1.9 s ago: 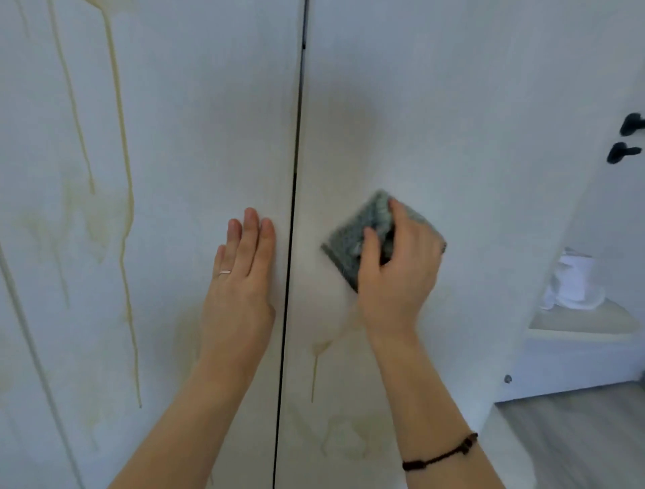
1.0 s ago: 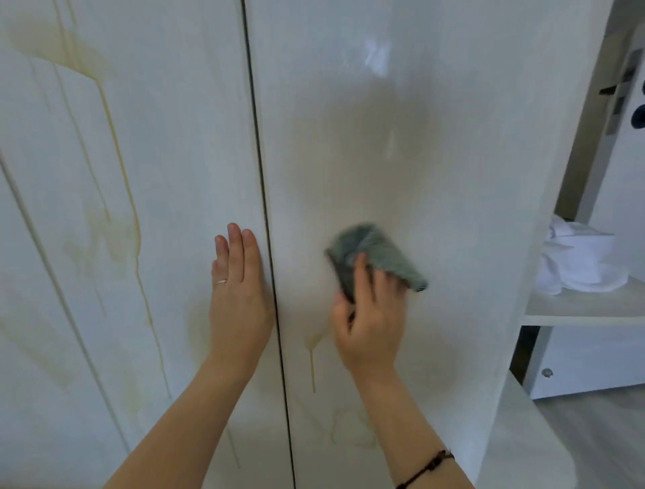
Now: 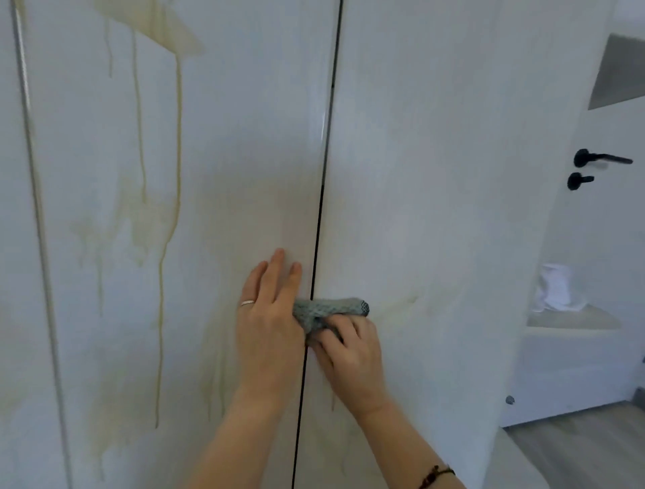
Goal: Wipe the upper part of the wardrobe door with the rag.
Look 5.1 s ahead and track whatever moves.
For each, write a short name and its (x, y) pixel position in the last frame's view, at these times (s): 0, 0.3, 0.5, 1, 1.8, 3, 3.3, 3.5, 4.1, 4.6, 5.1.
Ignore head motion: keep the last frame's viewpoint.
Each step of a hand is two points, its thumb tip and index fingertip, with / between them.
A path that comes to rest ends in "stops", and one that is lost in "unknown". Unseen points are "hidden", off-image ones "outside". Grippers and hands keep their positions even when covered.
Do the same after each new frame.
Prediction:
grey-green cleaning rag: (326, 313) (448, 269) (454, 291) (379, 308) (335, 388) (308, 395) (502, 312) (503, 334) (465, 240) (465, 304) (340, 377)
left hand: (284, 309)/(294, 269) (294, 312)/(295, 267) (302, 315)/(295, 267) (292, 317)/(290, 263) (294, 328)/(292, 263) (284, 320)/(294, 266) (299, 316)/(293, 267) (299, 314)/(292, 268) (302, 312)/(293, 267) (298, 319)/(291, 267) (273, 308)/(289, 282)
right hand: (315, 329)/(323, 332) (444, 267)/(465, 263) (457, 287)/(468, 288) (377, 300)/(393, 291) (329, 375)/(341, 361) (303, 386)/(309, 375) (511, 305)/(524, 294) (513, 326)/(540, 309) (471, 233)/(498, 207) (479, 301)/(509, 283) (345, 375)/(339, 342)

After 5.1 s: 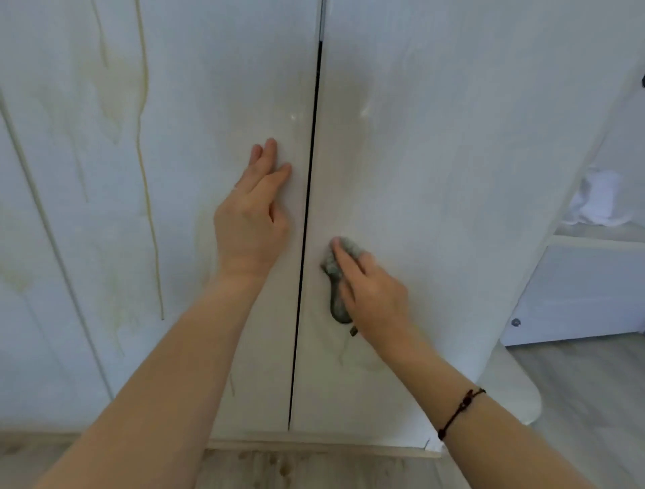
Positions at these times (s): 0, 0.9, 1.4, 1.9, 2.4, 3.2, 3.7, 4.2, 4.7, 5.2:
grey-green cleaning rag: (340, 274) (302, 385) (288, 333) (287, 439) (341, 282) (381, 269) (380, 373) (384, 345) (436, 326) (390, 330)
left hand: (265, 193)/(284, 166) (276, 242)/(280, 184) (280, 244)/(281, 186) (280, 245)/(280, 186) (290, 259)/(287, 200) (290, 257)/(285, 202) (293, 255)/(284, 202) (287, 271)/(287, 219) (289, 292)/(289, 243) (288, 295)/(289, 244)
right hand: (345, 273)/(339, 239) (310, 384)/(298, 368) (301, 320)/(292, 305) (299, 437)/(290, 426) (365, 274)/(357, 260) (406, 259)/(406, 249) (394, 359)/(391, 349) (391, 339)/(392, 334) (447, 324)/(443, 315) (404, 321)/(395, 315)

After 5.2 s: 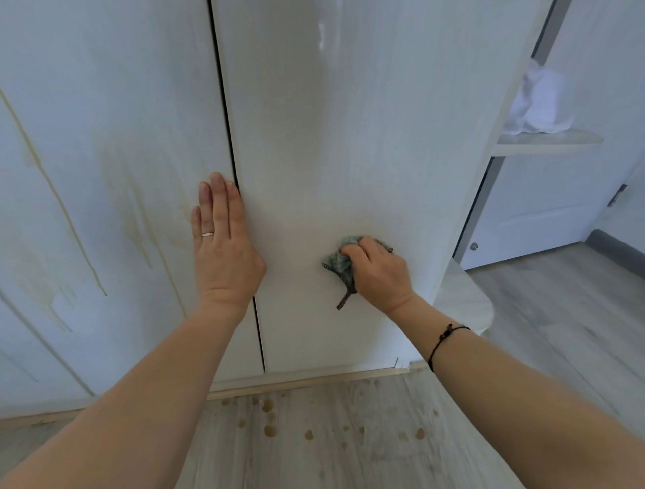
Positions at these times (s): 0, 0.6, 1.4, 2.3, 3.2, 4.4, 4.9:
grey-green cleaning rag: (346, 263) (383, 290) (414, 283) (279, 377) (338, 293) (226, 178) (241, 245)
left hand: (232, 240)/(220, 183) (234, 241)/(220, 184) (236, 240)/(220, 185) (234, 239)/(221, 184) (232, 238)/(219, 183) (159, 211)/(182, 197) (223, 255)/(222, 249)
right hand: (358, 253)/(349, 248) (389, 298)/(383, 285) (426, 267)/(434, 270) (286, 385)/(276, 377) (351, 271)/(350, 272) (219, 176)/(234, 153) (244, 245)/(234, 225)

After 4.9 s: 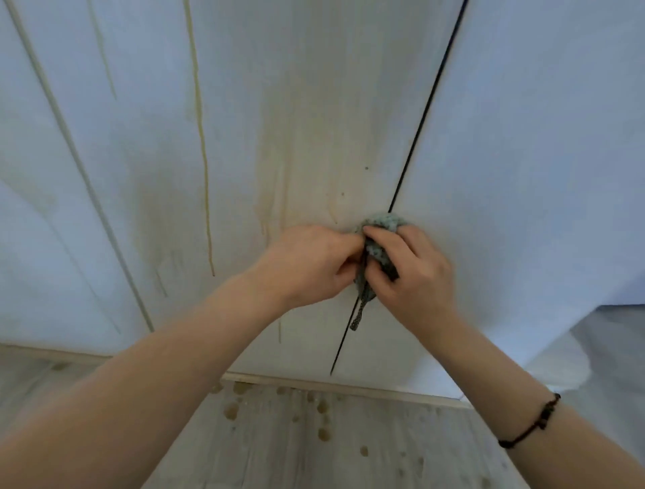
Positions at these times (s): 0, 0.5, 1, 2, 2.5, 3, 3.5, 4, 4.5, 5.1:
grey-green cleaning rag: (377, 250) (343, 130) (336, 206) (340, 223) (318, 302) (284, 372) (271, 378) (272, 385) (179, 375) (187, 370)
left hand: (356, 258)/(352, 249) (312, 202)/(329, 140) (295, 262)/(314, 222) (328, 228)/(330, 218) (301, 291)/(307, 280) (221, 380)/(227, 368) (140, 346)/(141, 339) (107, 330)/(118, 318) (102, 338)/(120, 316) (105, 336)/(115, 322)
right hand: (379, 250)/(373, 225) (338, 152)/(339, 133) (326, 218)/(332, 224) (334, 168)/(344, 166) (302, 334)/(319, 282) (299, 391)/(289, 357) (286, 387)/(277, 361) (285, 394)/(283, 380) (192, 391)/(193, 359) (197, 371)/(199, 361)

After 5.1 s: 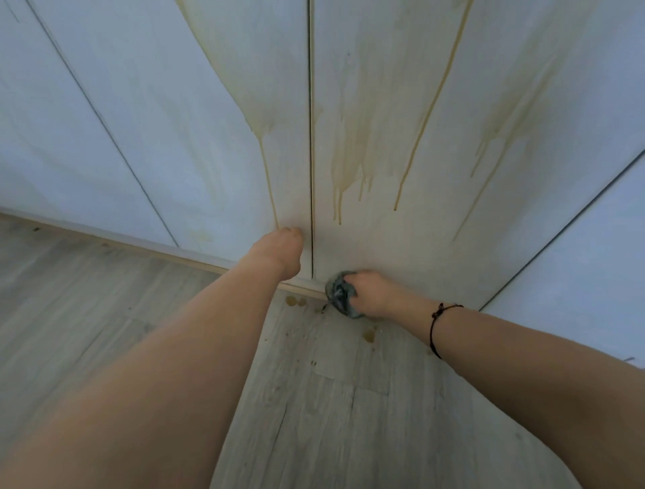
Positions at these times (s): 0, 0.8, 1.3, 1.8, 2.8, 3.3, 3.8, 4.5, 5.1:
grey-green cleaning rag: (343, 293) (388, 285) (446, 296) (470, 283) (445, 264) (456, 249) (451, 222) (439, 252) (411, 234)
left hand: (287, 254)/(290, 244) (296, 242)/(299, 239) (308, 254)/(294, 227) (310, 254)/(298, 246) (309, 252)/(295, 238) (311, 252)/(300, 245) (310, 251)/(300, 240) (308, 248)/(298, 235) (307, 250)/(295, 228)
right hand: (354, 295)/(350, 287) (403, 274)/(399, 272) (458, 274)/(460, 274) (478, 263)/(465, 253) (457, 246)/(443, 240) (463, 226)/(447, 223) (482, 201)/(466, 198) (461, 254)/(450, 245) (408, 218)/(426, 227)

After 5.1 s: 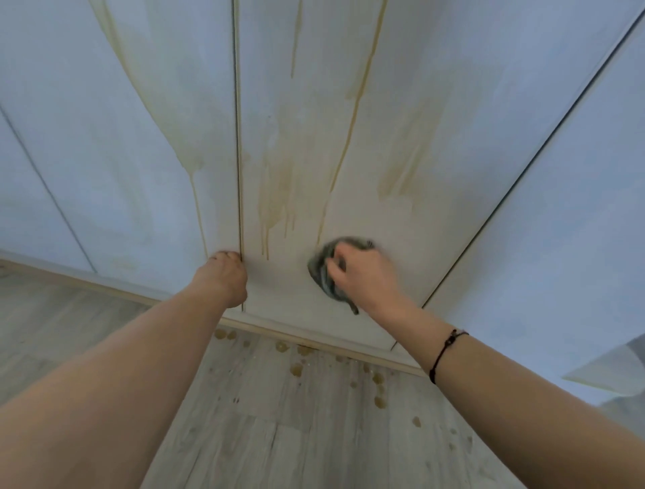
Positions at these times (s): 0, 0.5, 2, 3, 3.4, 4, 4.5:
grey-green cleaning rag: (330, 269) (305, 248) (258, 262) (260, 317) (249, 295) (239, 245) (250, 236)
left hand: (236, 280)/(226, 258) (235, 281)/(225, 257) (231, 282)/(231, 258) (214, 273)/(222, 258) (215, 260)/(219, 250) (203, 178)/(201, 127) (222, 166)/(229, 83)
right hand: (327, 255)/(342, 264) (314, 224)/(330, 243) (272, 257)/(256, 258) (267, 303)/(256, 298) (258, 276)/(247, 274) (248, 216)/(235, 220) (258, 204)/(245, 206)

